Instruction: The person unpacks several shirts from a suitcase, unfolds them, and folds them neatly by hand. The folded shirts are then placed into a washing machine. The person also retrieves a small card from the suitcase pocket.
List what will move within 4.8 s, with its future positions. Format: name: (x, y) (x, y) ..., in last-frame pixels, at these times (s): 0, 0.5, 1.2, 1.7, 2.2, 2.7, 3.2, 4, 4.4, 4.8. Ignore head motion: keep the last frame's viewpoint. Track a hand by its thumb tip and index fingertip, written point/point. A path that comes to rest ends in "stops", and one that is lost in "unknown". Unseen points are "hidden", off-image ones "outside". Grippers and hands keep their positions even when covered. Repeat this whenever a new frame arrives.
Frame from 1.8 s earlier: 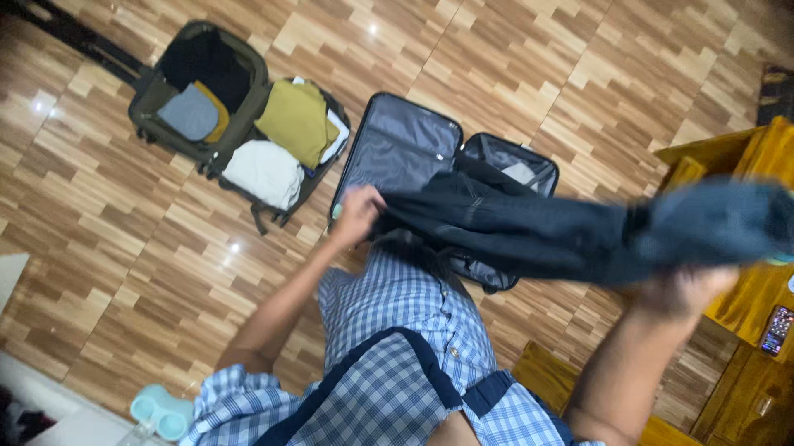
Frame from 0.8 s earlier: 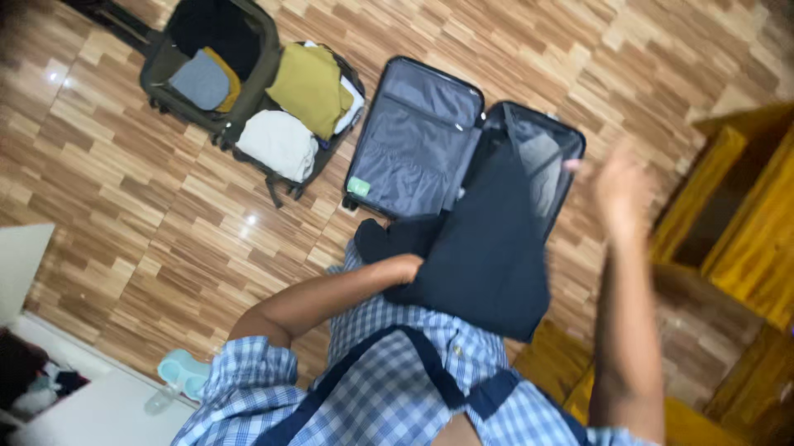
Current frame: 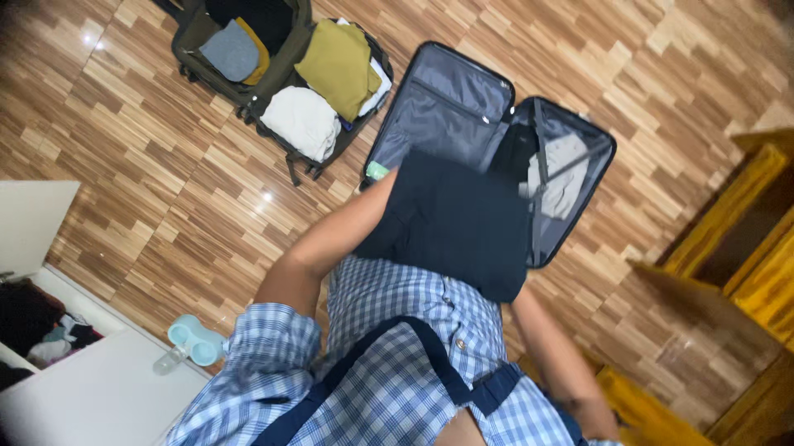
dark navy garment: (453, 225) (437, 226) (313, 363) outside outside outside hidden hidden hidden hidden
left hand: (441, 204)/(446, 200) (380, 255)/(370, 242) (309, 402)/(312, 376) outside outside outside outside (375, 271)/(377, 262) (392, 172)/(390, 167) (396, 132)/(404, 116)
right hand: (473, 232)/(455, 223) (446, 218)/(427, 211) (369, 404)/(371, 390) outside outside outside (422, 373)/(422, 368) (464, 273)/(463, 274) (425, 168)/(428, 170) (415, 146)/(420, 137)

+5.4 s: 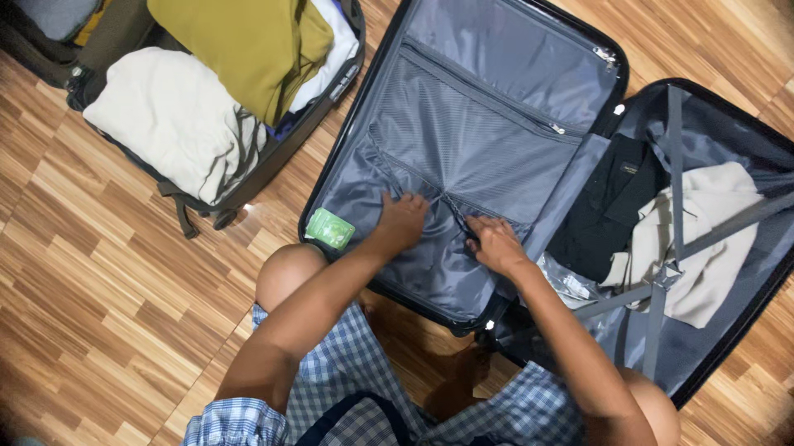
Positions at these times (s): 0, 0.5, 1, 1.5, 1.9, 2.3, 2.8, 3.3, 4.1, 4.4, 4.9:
small card, green with a red and white reverse: (330, 229) (330, 229) (330, 229) (330, 229) (330, 229) (330, 229) (330, 229) (335, 217) (420, 213) (429, 221) (433, 233)
left hand: (416, 223)/(423, 201) (424, 224)/(429, 202) (435, 204)/(432, 188) (434, 204)/(436, 174) (434, 209)/(436, 174) (428, 192)/(424, 164) (346, 162)/(338, 152) (348, 166)/(347, 159) (401, 200)/(409, 203) (422, 212)/(424, 209) (423, 240)/(429, 217)
right hand: (470, 242)/(468, 215) (452, 236)/(459, 214) (496, 134)/(522, 106) (524, 128)/(537, 101) (564, 110)/(587, 85) (482, 163)/(508, 136) (419, 194)/(425, 161) (340, 224)/(352, 207) (431, 205)/(429, 205) (455, 212)/(450, 193) (436, 245)/(434, 233)

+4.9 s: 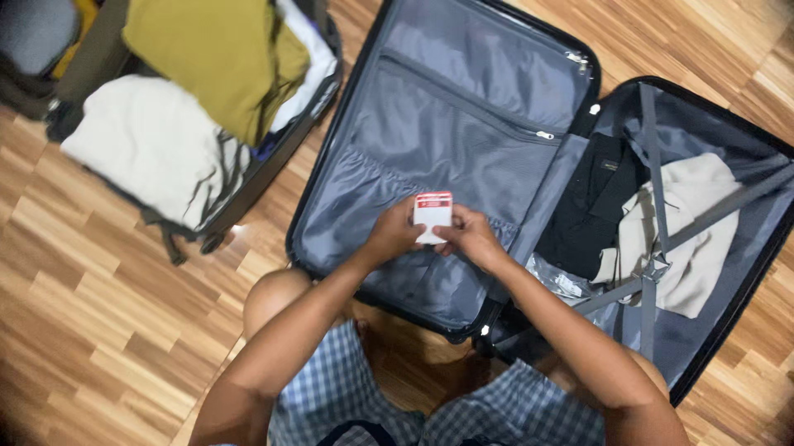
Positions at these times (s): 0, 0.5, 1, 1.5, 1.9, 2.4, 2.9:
small card, green with a red and white reverse: (433, 217) (412, 194) (441, 256) outside hidden hidden hidden
left hand: (424, 226)/(429, 205) (386, 188)/(397, 190) (417, 243)/(426, 242) outside outside unknown
right hand: (437, 230)/(435, 220) (487, 224)/(492, 208) (481, 234)/(492, 214) outside outside outside outside

